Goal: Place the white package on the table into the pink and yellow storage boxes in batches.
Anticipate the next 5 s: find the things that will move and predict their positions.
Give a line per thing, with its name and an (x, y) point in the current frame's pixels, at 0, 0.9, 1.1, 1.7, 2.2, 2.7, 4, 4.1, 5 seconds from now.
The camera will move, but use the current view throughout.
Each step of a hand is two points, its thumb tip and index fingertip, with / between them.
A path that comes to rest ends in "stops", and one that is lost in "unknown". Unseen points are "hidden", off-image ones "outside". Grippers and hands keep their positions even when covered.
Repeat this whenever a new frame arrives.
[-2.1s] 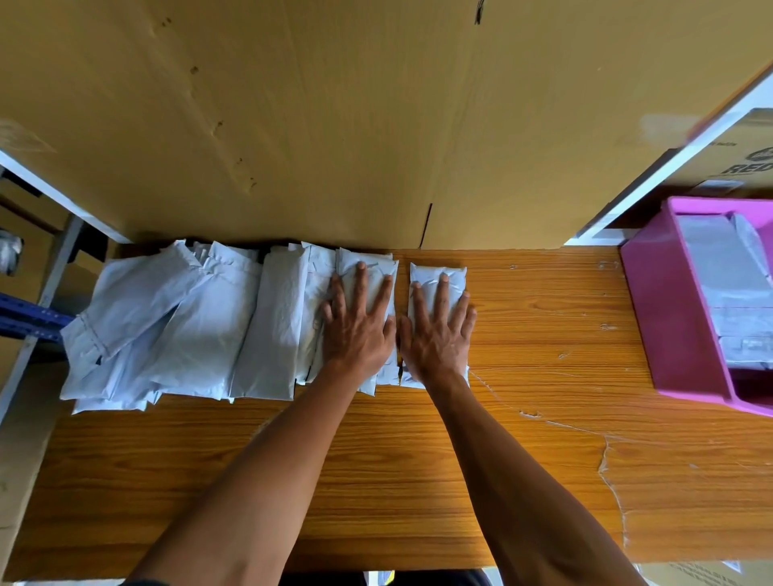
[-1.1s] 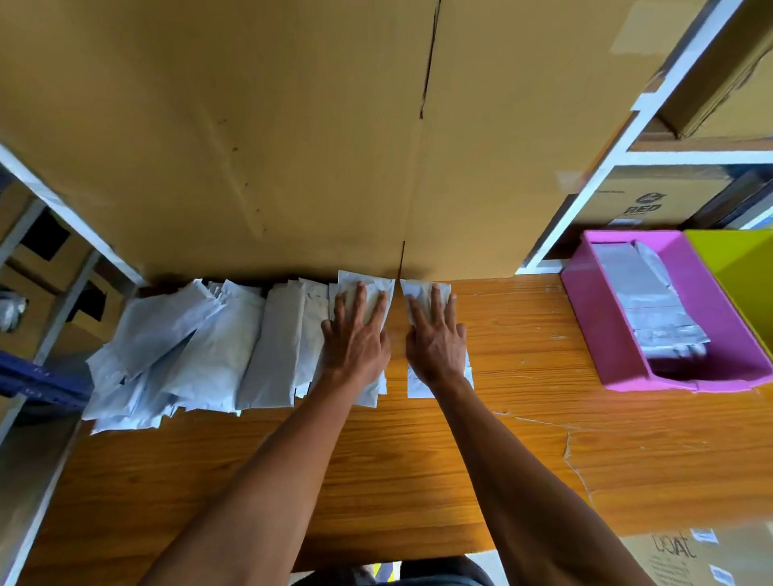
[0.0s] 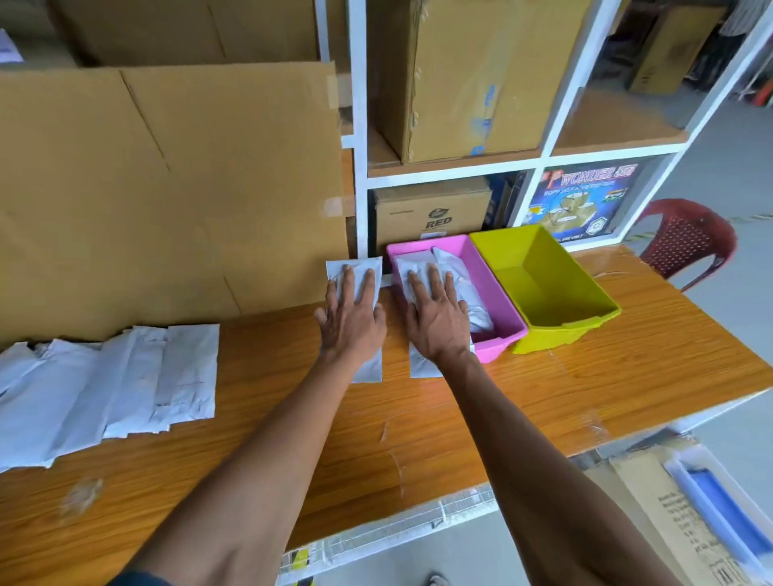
white plastic mailer package: (354, 319) (459, 275) (482, 271) (524, 261) (511, 279) (511, 301) (502, 305) (502, 306) (536, 291)
white plastic mailer package: (430, 314) (523, 270) (538, 266) (558, 264) (545, 278) (540, 293) (536, 294) (535, 295) (564, 276)
left hand: (378, 304)/(369, 270) (480, 260)/(469, 235) (503, 253)/(490, 229) (544, 238)/(515, 229) (529, 261)/(507, 248) (528, 295)/(516, 266) (535, 320)/(510, 278) (531, 322)/(509, 278) (497, 260)/(487, 247)
right hand: (409, 306)/(415, 272) (503, 261)/(509, 234) (520, 259)/(523, 233) (539, 264)/(532, 238) (524, 285)/(521, 254) (530, 303)/(517, 273) (526, 299)/(515, 270) (526, 300)/(516, 270) (518, 242)/(511, 240)

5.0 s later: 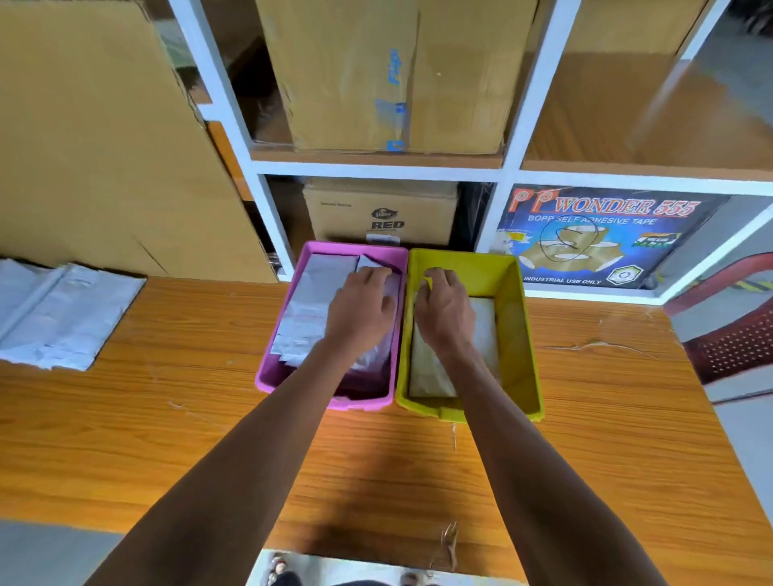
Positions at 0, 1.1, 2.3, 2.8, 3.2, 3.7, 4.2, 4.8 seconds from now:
grey-white plastic mailer package: hidden (22, 313) (22, 313) (31, 317) (21, 303) (22, 315) (62, 333) (182, 379)
white plastic mailer package: (97, 317) (97, 317) (97, 317) (105, 324) (106, 320) (85, 321) (126, 348) (246, 421)
left hand: (387, 297)/(387, 276) (20, 382)/(19, 359) (27, 324)/(17, 296) (46, 310)/(45, 277) (27, 290)/(28, 258) (18, 301)/(34, 267) (58, 323)/(78, 282) (195, 379)/(205, 327)
right hand: (428, 281)/(428, 274) (78, 350)/(75, 343) (48, 330)/(72, 301) (71, 315)/(94, 289) (74, 312)/(95, 286) (51, 311)/(72, 277) (87, 333)/(112, 293) (199, 393)/(250, 358)

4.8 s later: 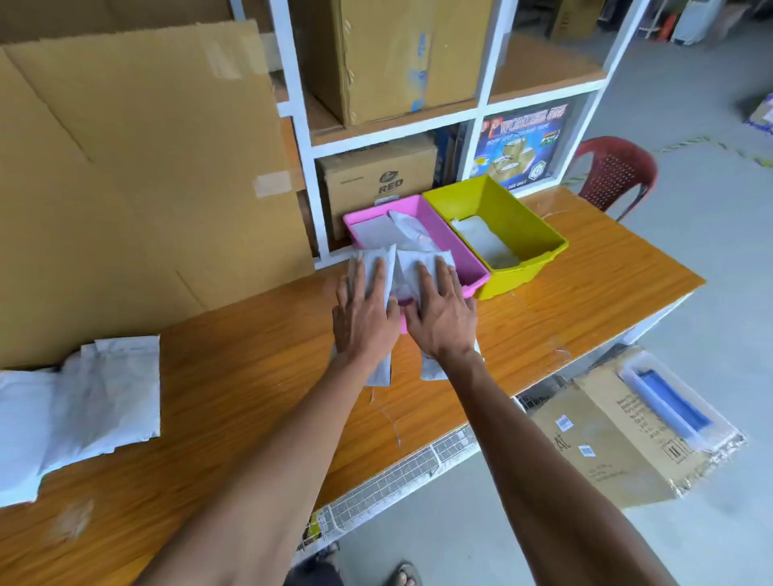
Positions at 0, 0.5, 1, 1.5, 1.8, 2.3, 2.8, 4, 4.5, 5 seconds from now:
grey-white plastic mailer package: (370, 315) (464, 269) (479, 225) (482, 211) (479, 211) (489, 209) (482, 231) (468, 250) (469, 249) (488, 240)
white plastic mailer package: (437, 314) (525, 276) (528, 224) (515, 213) (503, 227) (492, 238) (499, 237) (493, 242) (492, 243) (510, 231)
left hand: (391, 301)/(379, 262) (482, 261)/(471, 225) (492, 217)/(477, 190) (489, 196)/(468, 177) (481, 198)/(461, 179) (492, 196)/(471, 179) (486, 216)/(463, 205) (476, 248)/(458, 226) (479, 257)/(461, 226) (477, 207)/(465, 192)
right hand: (408, 301)/(422, 267) (503, 264)/(516, 230) (509, 215)/(513, 185) (498, 207)/(496, 181) (487, 223)/(482, 201) (479, 238)/(476, 214) (500, 231)/(485, 211) (479, 235)/(471, 216) (477, 239)/(470, 217) (489, 202)/(483, 198)

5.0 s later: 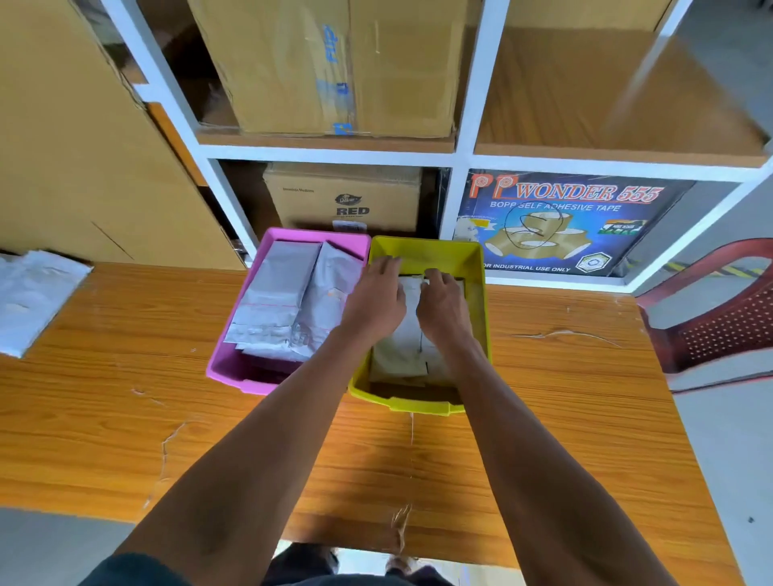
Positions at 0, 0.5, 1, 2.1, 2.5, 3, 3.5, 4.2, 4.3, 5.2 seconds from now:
white plastic mailer package: hidden (37, 299) (37, 299) (37, 299) (62, 309) (92, 318) (102, 321) (105, 322) (106, 321) (75, 355)
left hand: (393, 287)/(395, 258) (240, 325)/(240, 292) outside outside outside (34, 321)/(51, 298) (52, 321)/(67, 296) (46, 317)/(50, 287) (42, 314)/(47, 283) outside/(19, 300)
right hand: (428, 284)/(431, 274) (282, 303)/(283, 302) (42, 380)/(41, 369) outside/(3, 277) (24, 314)/(50, 291) (58, 317)/(91, 291) (71, 316)/(102, 289) (79, 317)/(97, 291) (78, 318)/(96, 289) (49, 357)/(65, 314)

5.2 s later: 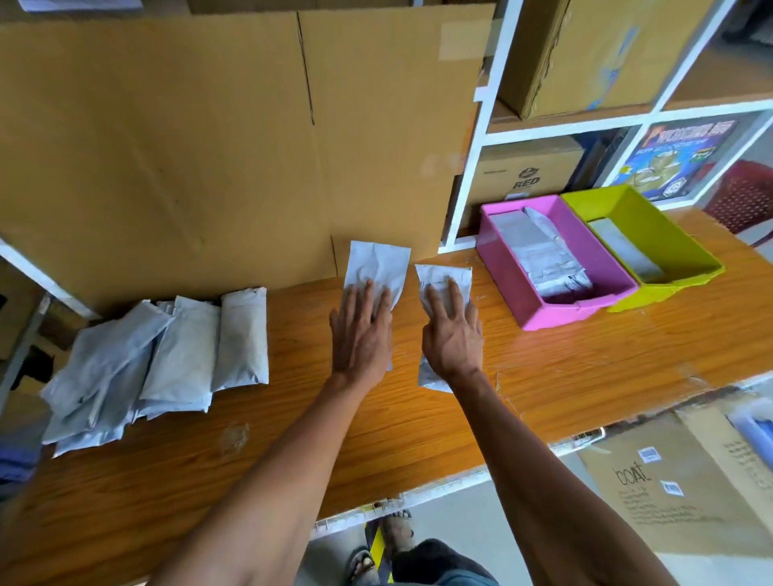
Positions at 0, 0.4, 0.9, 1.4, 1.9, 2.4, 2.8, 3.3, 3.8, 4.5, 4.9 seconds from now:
flat white plastic mailer package: (371, 304) (446, 293) (613, 269) (682, 245) (659, 208) (652, 210) (641, 217) (622, 234) (608, 243) (598, 254) (592, 258)
white plastic mailer package: (443, 326) (513, 321) (659, 296) (711, 281) (696, 234) (663, 226) (641, 241) (637, 244) (635, 246) (629, 249) (627, 252)
left hand: (386, 320)/(386, 292) (444, 316)/(449, 283) (587, 291)/(591, 255) (656, 271)/(661, 239) (644, 229)/(644, 205) (642, 223)/(631, 201) (637, 228)/(621, 210) (627, 233)/(600, 223) (612, 239)/(595, 224) (608, 248)/(590, 230) (604, 252)/(591, 231)
right hand: (433, 330)/(432, 291) (499, 320)/(503, 281) (640, 296)/(650, 258) (694, 280)/(697, 244) (683, 231)/(680, 200) (645, 225)/(637, 201) (625, 249)/(615, 222) (618, 237)/(617, 216) (616, 237)/(612, 216) (612, 242)/(608, 220) (608, 246)/(605, 224)

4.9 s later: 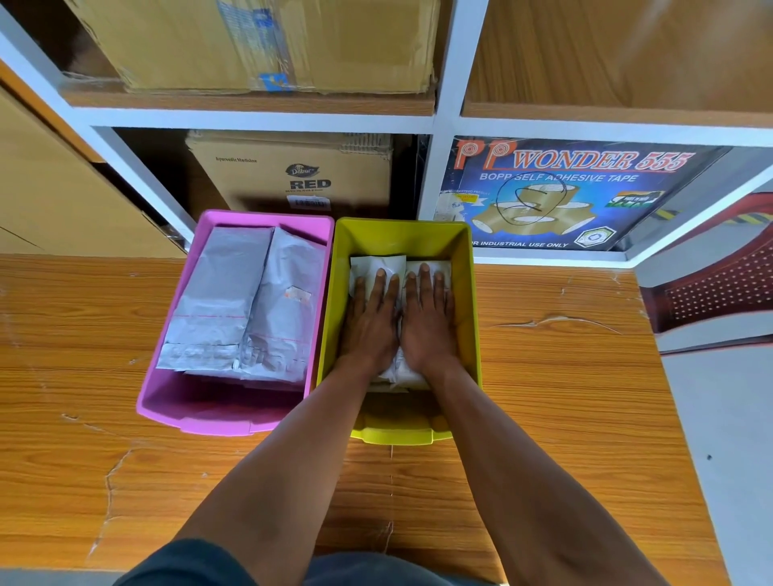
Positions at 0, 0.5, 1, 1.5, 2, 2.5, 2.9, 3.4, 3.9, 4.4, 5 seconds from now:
flat white plastic mailer package: (376, 319) (377, 324) (366, 340) (366, 340) hidden hidden hidden hidden hidden hidden hidden
left hand: (399, 314)/(392, 277) (386, 299)/(380, 257) (288, 329)/(281, 292) (9, 440)/outside outside outside outside outside outside outside outside
right hand: (407, 307)/(417, 272) (408, 306)/(415, 276) (344, 316)/(345, 295) (68, 419)/(61, 401) outside outside outside outside outside outside outside

